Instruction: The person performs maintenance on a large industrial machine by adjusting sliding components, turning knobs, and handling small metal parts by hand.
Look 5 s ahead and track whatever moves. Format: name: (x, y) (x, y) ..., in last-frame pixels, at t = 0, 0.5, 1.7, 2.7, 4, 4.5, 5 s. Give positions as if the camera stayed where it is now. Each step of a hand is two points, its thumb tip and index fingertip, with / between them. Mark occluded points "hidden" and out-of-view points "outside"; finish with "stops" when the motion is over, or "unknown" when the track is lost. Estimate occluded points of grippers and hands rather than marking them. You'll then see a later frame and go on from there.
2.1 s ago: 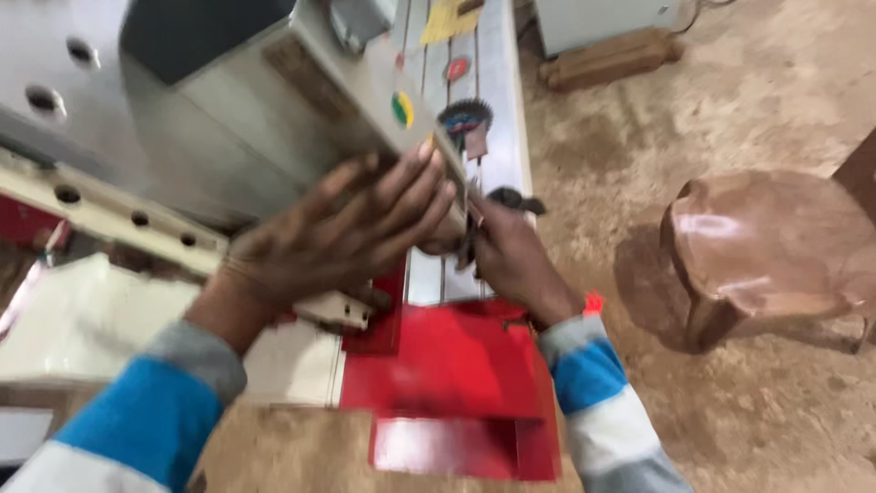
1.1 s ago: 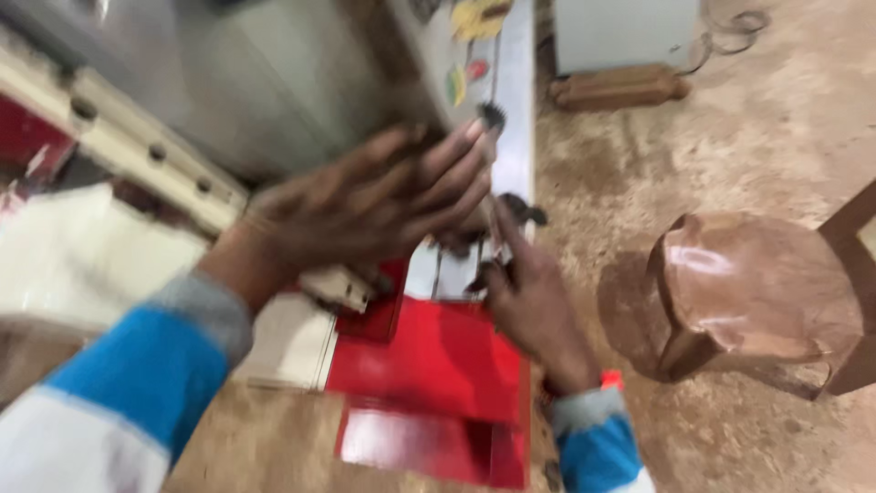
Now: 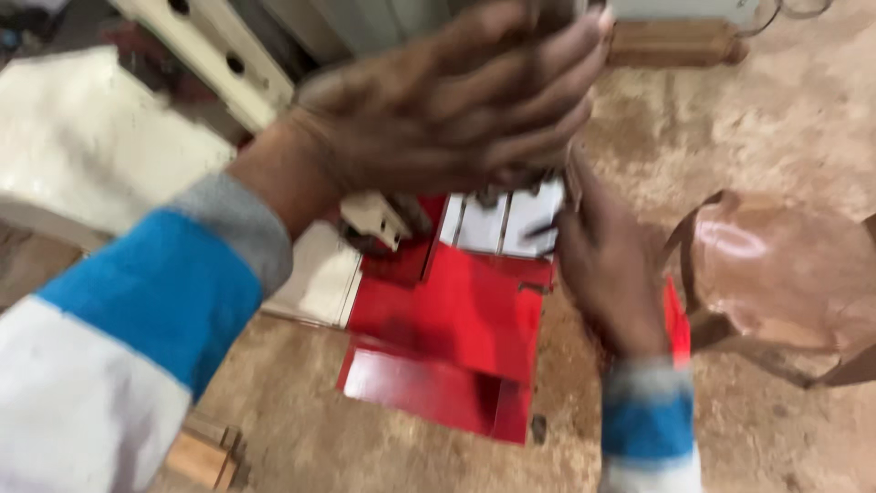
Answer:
small folded piece of sandpaper: (571, 178) (564, 153) (559, 143) (551, 107) (549, 88) (562, 107) (603, 83)
left hand: (511, 127)/(539, 73) (533, 131)/(562, 82) (511, 135)/(591, 42) (513, 159)/(579, 39) (534, 104)/outside (545, 29)/outside outside
right hand: (569, 205)/(572, 136) (558, 173)/(556, 110) (552, 233)/(578, 129) (553, 136)/(534, 72) (557, 136)/(555, 61) (587, 177)/(568, 59) (618, 115)/(595, 34)

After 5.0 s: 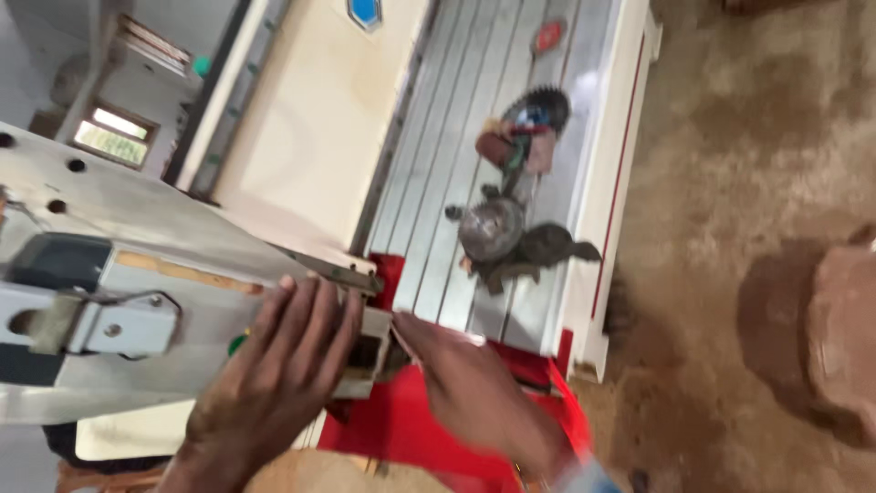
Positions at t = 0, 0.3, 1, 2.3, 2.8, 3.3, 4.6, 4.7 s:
small folded piece of sandpaper: (404, 340) (405, 332) (394, 317) (404, 330) (395, 284) (415, 303) (406, 352) (385, 304)
left hand: (332, 329)/(343, 270) (337, 325)/(347, 269) (337, 345)/(345, 286) (334, 353)/(350, 287) (345, 359)/(366, 295) (366, 356)/(363, 301) (364, 375)/(363, 334) (361, 386)/(363, 344)
right hand: (427, 354)/(392, 305) (425, 346)/(392, 290) (413, 344)/(392, 295) (426, 354)/(390, 297) (436, 308)/(391, 267) (457, 324)/(393, 276) (464, 374)/(401, 333) (417, 349)/(379, 289)

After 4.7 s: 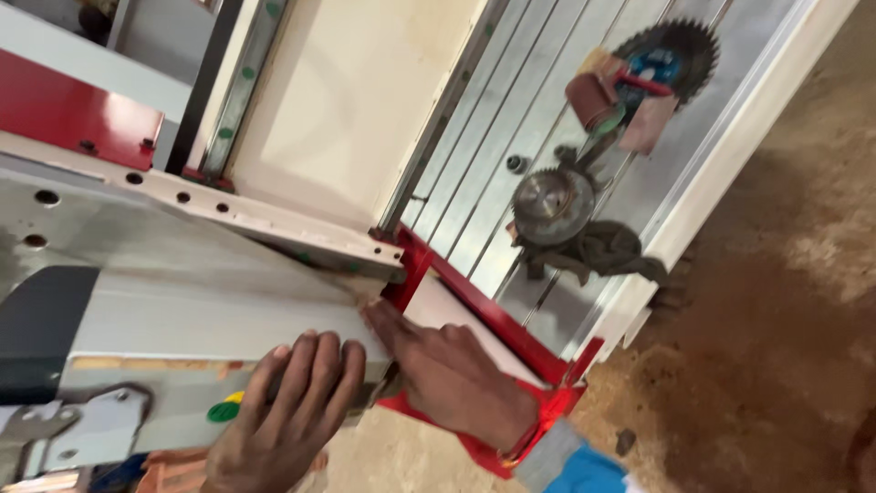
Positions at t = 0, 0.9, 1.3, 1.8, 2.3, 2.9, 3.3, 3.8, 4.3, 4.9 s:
small folded piece of sandpaper: (372, 322) (375, 351) (386, 339) (386, 328) (386, 356) (391, 340) (398, 347) (411, 344) (423, 341) (396, 349)
left hand: (331, 395)/(342, 355) (330, 387)/(339, 344) (345, 397)/(350, 356) (341, 382)/(342, 335) (361, 399)/(355, 358) (365, 399)/(364, 355) (370, 383)/(368, 345) (351, 387)/(361, 346) (359, 392)/(364, 351) (362, 398)/(364, 355)
right hand: (392, 379)/(370, 304) (400, 391)/(373, 331) (408, 355)/(378, 333) (407, 353)/(384, 321) (425, 374)/(373, 326) (434, 359)/(377, 315) (437, 365)/(371, 314) (667, 185)/(653, 166) (455, 353)/(417, 307) (428, 375)/(379, 321)

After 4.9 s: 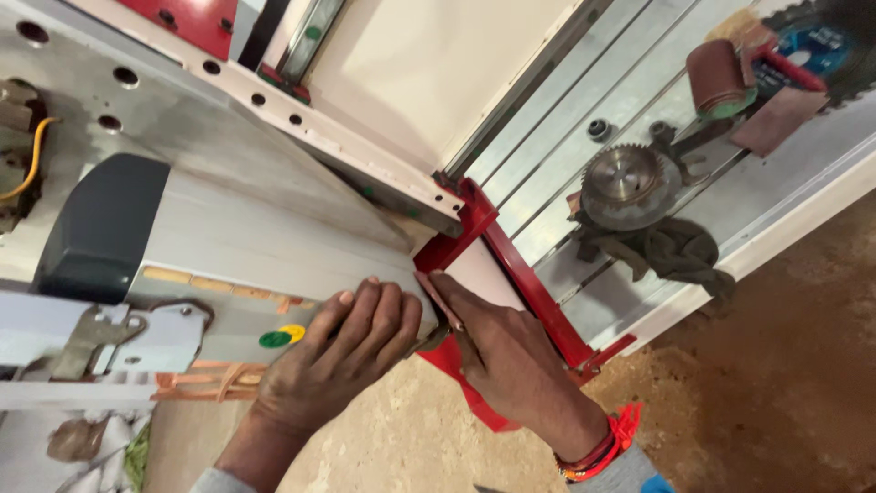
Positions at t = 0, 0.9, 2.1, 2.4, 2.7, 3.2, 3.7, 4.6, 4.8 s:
small folded piece of sandpaper: (437, 299) (439, 269) (536, 289) (503, 273) (481, 303) (460, 306) (450, 323) stops
left hand: (390, 327)/(405, 292) (388, 352)/(404, 316) (400, 366)/(397, 334) (422, 404)/(407, 362) (448, 419)/(439, 384) (455, 367)/(445, 348) (426, 375)/(423, 345) (420, 362)/(426, 338) (419, 364)/(422, 333)
right hand: (458, 333)/(429, 266) (453, 300)/(434, 294) (548, 298)/(515, 278) (518, 276)/(494, 249) (502, 312)/(476, 284) (496, 322)/(472, 311) (488, 346)/(461, 330) (484, 325)/(438, 311) (486, 329)/(445, 311)

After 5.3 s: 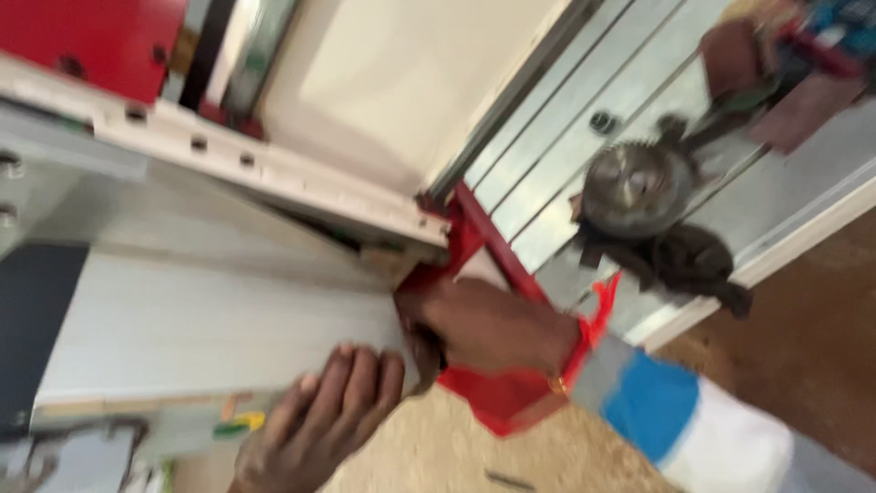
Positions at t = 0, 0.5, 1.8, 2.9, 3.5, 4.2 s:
small folded piece of sandpaper: (411, 318) (411, 306) (402, 311) (402, 301) (398, 306) (401, 281)
left hand: (371, 377)/(381, 349) (365, 387)/(378, 354) (350, 359)/(369, 321) (347, 324)/(369, 288) (362, 327)/(373, 293) (332, 315)/(367, 277)
right hand: (438, 344)/(417, 333) (429, 324)/(397, 308) (438, 332)/(401, 309) (436, 358)/(409, 275) (434, 341)/(409, 260) (405, 354)/(407, 271)

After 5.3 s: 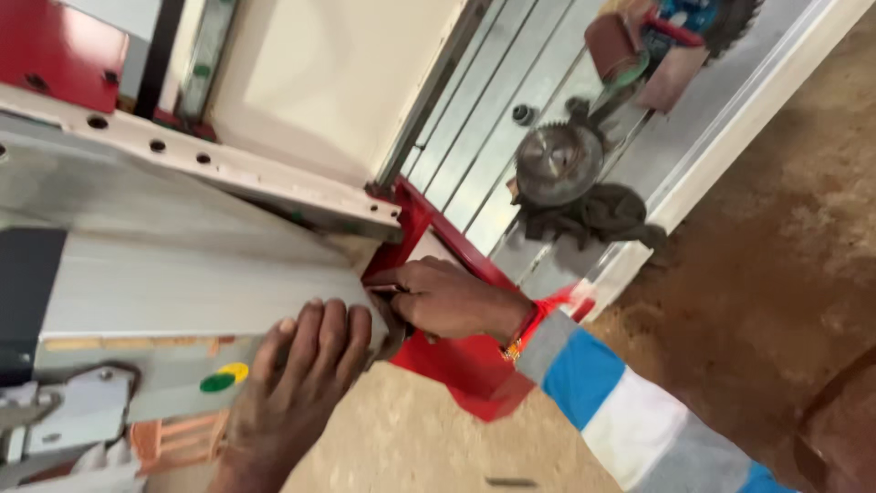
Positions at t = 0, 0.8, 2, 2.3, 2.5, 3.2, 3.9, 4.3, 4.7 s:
small folded piece of sandpaper: (383, 289) (393, 310) (369, 305) hidden hidden hidden hidden (392, 316) hidden
left hand: (331, 374)/(347, 331) (356, 368)/(358, 330) (352, 357)/(354, 315) (358, 355)/(362, 315) (352, 357)/(360, 311) (353, 344)/(361, 297) (348, 342)/(352, 295) (359, 343)/(360, 303) (341, 362)/(342, 312)
right hand: (393, 327)/(392, 327) (422, 335)/(397, 334) (354, 290)/(368, 308) (365, 247)/(357, 295) (349, 270)/(339, 311) (356, 249)/(348, 267) (324, 244)/(366, 303) (428, 357)/(390, 280) (322, 265)/(343, 303)

